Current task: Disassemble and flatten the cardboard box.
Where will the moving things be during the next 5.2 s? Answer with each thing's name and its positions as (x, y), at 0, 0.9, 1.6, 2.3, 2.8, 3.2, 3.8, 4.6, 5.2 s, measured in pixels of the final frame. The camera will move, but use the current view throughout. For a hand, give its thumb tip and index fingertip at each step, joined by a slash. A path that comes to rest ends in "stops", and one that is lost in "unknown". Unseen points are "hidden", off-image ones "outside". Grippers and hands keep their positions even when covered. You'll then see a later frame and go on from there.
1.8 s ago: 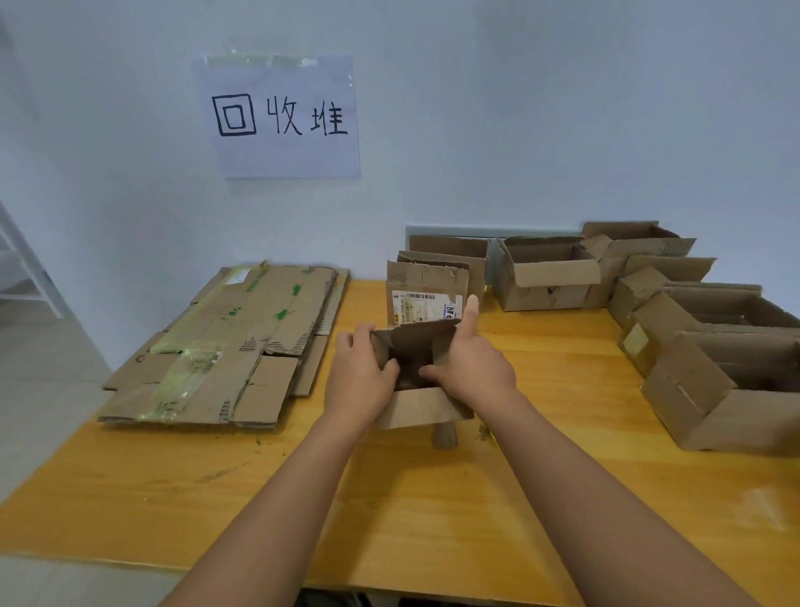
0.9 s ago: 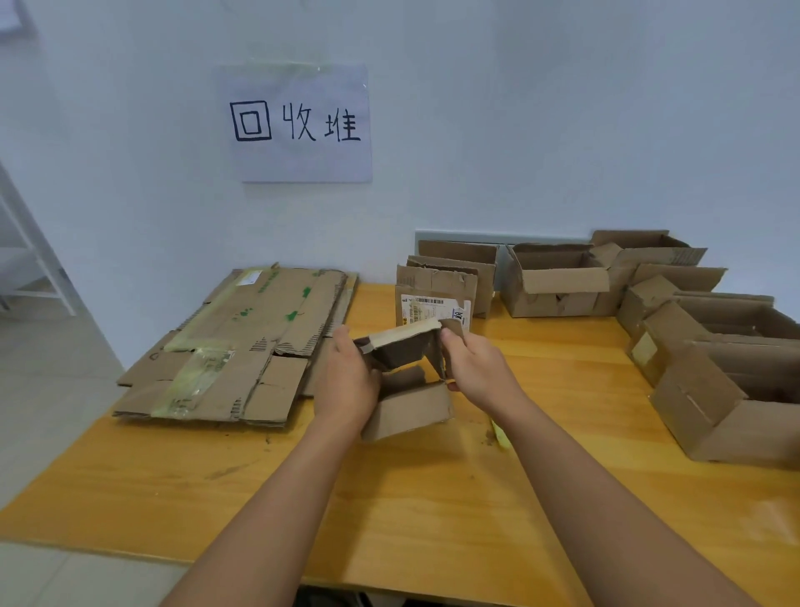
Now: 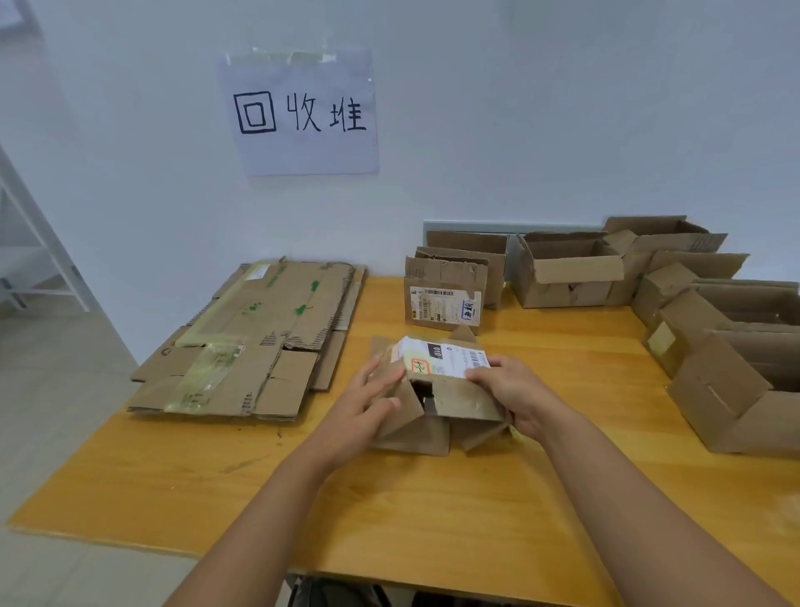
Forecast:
small cardboard box with white 010 label: (438, 390) (413, 345) (412, 346) (414, 368) (420, 399) (423, 385) (424, 388) (405, 403) (405, 402)
left hand: (399, 396)/(407, 360) (404, 370)/(375, 313) (399, 372)/(360, 331) (397, 353)/(356, 324) (404, 355)/(390, 339) (401, 382)/(402, 363) (412, 380)/(413, 359) (413, 381)/(396, 358) (416, 393)/(392, 366)
right hand: (463, 373)/(469, 366) (437, 367)/(461, 300) (434, 350)/(433, 315) (461, 319)/(472, 284) (438, 374)/(444, 354) (443, 364)/(449, 351) (431, 377)/(434, 351) (424, 382)/(422, 364) (427, 385)/(427, 358)

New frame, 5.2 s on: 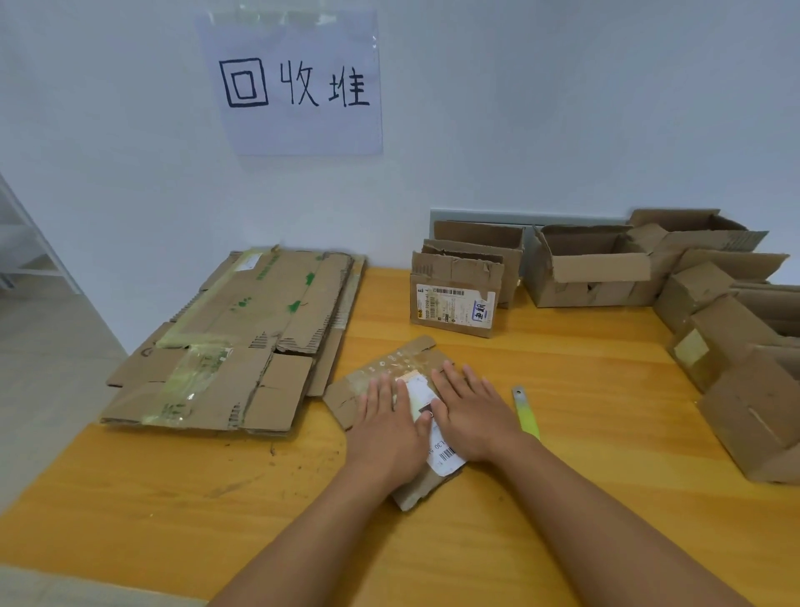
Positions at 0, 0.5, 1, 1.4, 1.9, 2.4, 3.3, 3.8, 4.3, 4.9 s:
small cardboard box with white 010 label: (410, 414) (416, 424) (428, 446) (414, 364) (287, 319) (271, 289) (273, 303) (270, 289) (258, 286) (258, 286)
left hand: (423, 406)/(396, 374) (434, 417)/(401, 381) (433, 437)/(394, 392) (402, 390)/(320, 341) (255, 332)/(237, 300) (247, 296)/(249, 274) (270, 314)/(268, 296) (263, 296)/(259, 277) (351, 321)/(346, 297) (432, 321)/(406, 294)
right hand: (435, 397)/(434, 365) (440, 406)/(467, 368) (461, 417)/(479, 384) (467, 358)/(490, 344) (322, 325)/(332, 278) (283, 293)/(302, 266) (276, 316)/(293, 294) (289, 299)/(296, 276) (386, 325)/(390, 285) (492, 336)/(506, 300)

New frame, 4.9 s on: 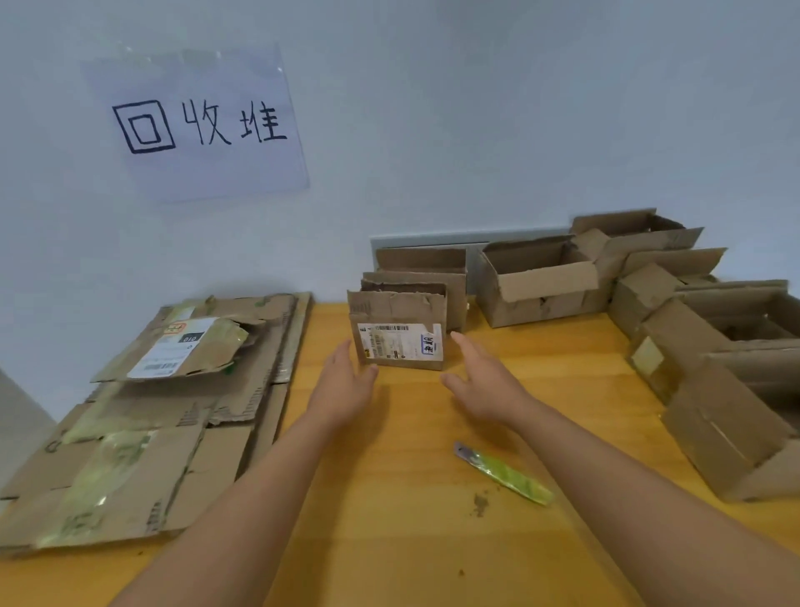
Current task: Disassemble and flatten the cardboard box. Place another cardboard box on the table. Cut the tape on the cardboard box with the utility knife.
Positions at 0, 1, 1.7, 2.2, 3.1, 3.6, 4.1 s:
small taped cardboard box with blue-marked label: (400, 327) (369, 414) (372, 426) (390, 408) (425, 446) (421, 446) (414, 444)
yellow-green utility knife: (504, 474) hidden (494, 466) (518, 396) (489, 389) (462, 408) (440, 412)
left hand: (376, 363)/(347, 334) (340, 466)/(301, 417) (364, 411)/(348, 390) (374, 399)/(358, 364) (400, 407)/(363, 351) (398, 410)/(380, 361) (396, 406)/(378, 359)
right hand: (441, 372)/(453, 329) (420, 446)/(424, 380) (504, 484)/(512, 460) (530, 412)/(518, 380) (472, 403)/(482, 364) (453, 410)/(446, 373) (428, 412)/(427, 373)

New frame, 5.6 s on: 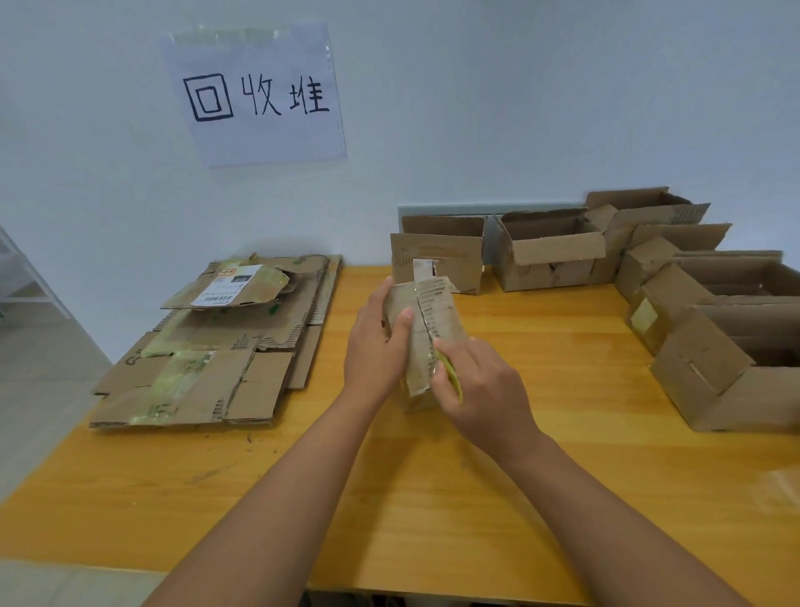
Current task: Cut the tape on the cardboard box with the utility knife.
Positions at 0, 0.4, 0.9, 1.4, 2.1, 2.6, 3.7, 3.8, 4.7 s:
small taped cardboard box with blue-marked label: (425, 340) (417, 345) (416, 346) (416, 347) (416, 353) stops
yellow-green utility knife: (448, 369) (443, 344) (447, 345) (463, 368) (470, 326) (474, 310) (500, 341) stops
left hand: (407, 307)/(389, 276) (414, 362)/(406, 324) (411, 349)/(406, 316) (411, 347)/(405, 317) (431, 331)/(431, 338) (437, 368)/(436, 331) (461, 355)/(448, 319) stops
right hand: (444, 364)/(439, 346) (435, 342)/(432, 327) (428, 336)/(427, 330) (448, 366)/(443, 358) (462, 324)/(464, 294) (467, 308)/(459, 293) (493, 339)/(486, 327) stops

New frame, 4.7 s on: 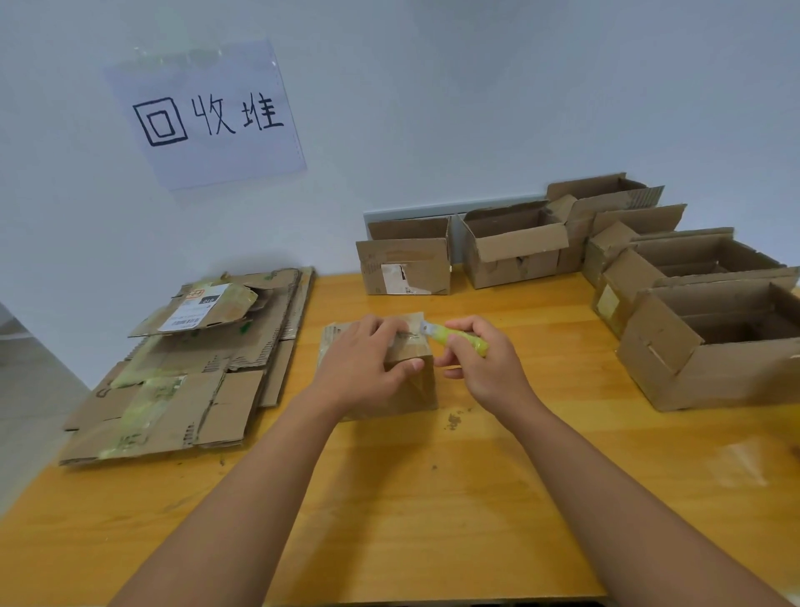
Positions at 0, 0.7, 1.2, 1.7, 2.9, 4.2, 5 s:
yellow-green utility knife: (456, 338) (461, 340) (470, 345) (465, 346) (457, 318) (459, 334) (480, 300)
left hand: (422, 356)/(408, 326) (423, 357)/(410, 324) (422, 356)/(408, 323) (426, 357)/(413, 329) (410, 338)/(411, 319) (414, 334)/(426, 318) (414, 326)/(425, 320)
right hand: (451, 337)/(442, 327) (460, 340)/(446, 332) (469, 344)/(459, 337) (458, 346)/(452, 337) (452, 320)/(445, 298) (463, 328)/(458, 333) (478, 298)/(475, 299)

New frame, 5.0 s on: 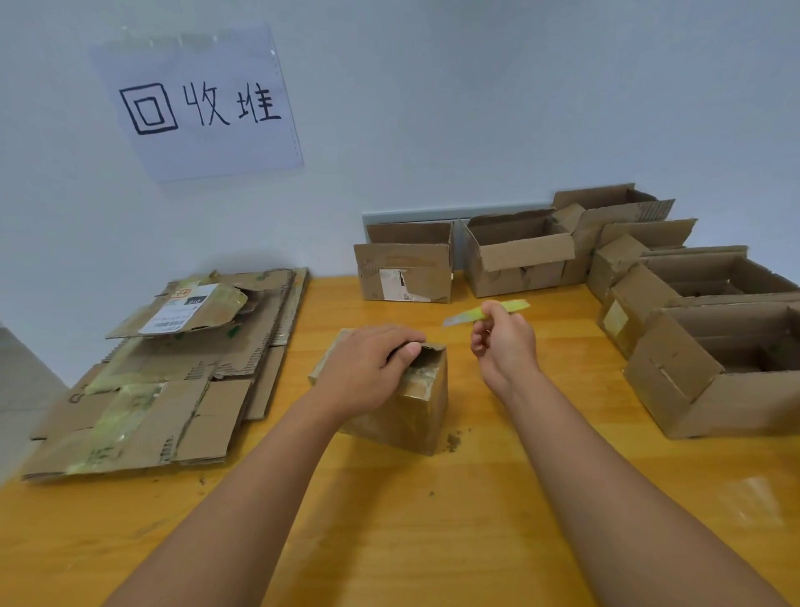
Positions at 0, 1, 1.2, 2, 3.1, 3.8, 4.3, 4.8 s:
small taped cardboard box with blue-marked label: (389, 390) (371, 391) (373, 392) (373, 392) (369, 390) (370, 389) (369, 387) (368, 383)
yellow-green utility knife: (485, 313) (476, 366) (454, 365) (472, 367) (462, 404) (454, 350) stops
left hand: (416, 340)/(427, 334) (377, 390)/(395, 345) (411, 395)/(407, 351) (409, 394)/(404, 356) (409, 386)/(403, 346) (403, 384)/(396, 353) (394, 350)/(379, 319) (401, 364)/(389, 323)
right hand: (483, 311)/(479, 312) (457, 357)/(455, 367) (441, 366)/(439, 347) (458, 370)/(453, 356) (441, 396)/(444, 385) (440, 348)/(440, 323) (434, 342)/(438, 318) (435, 341)/(434, 346)

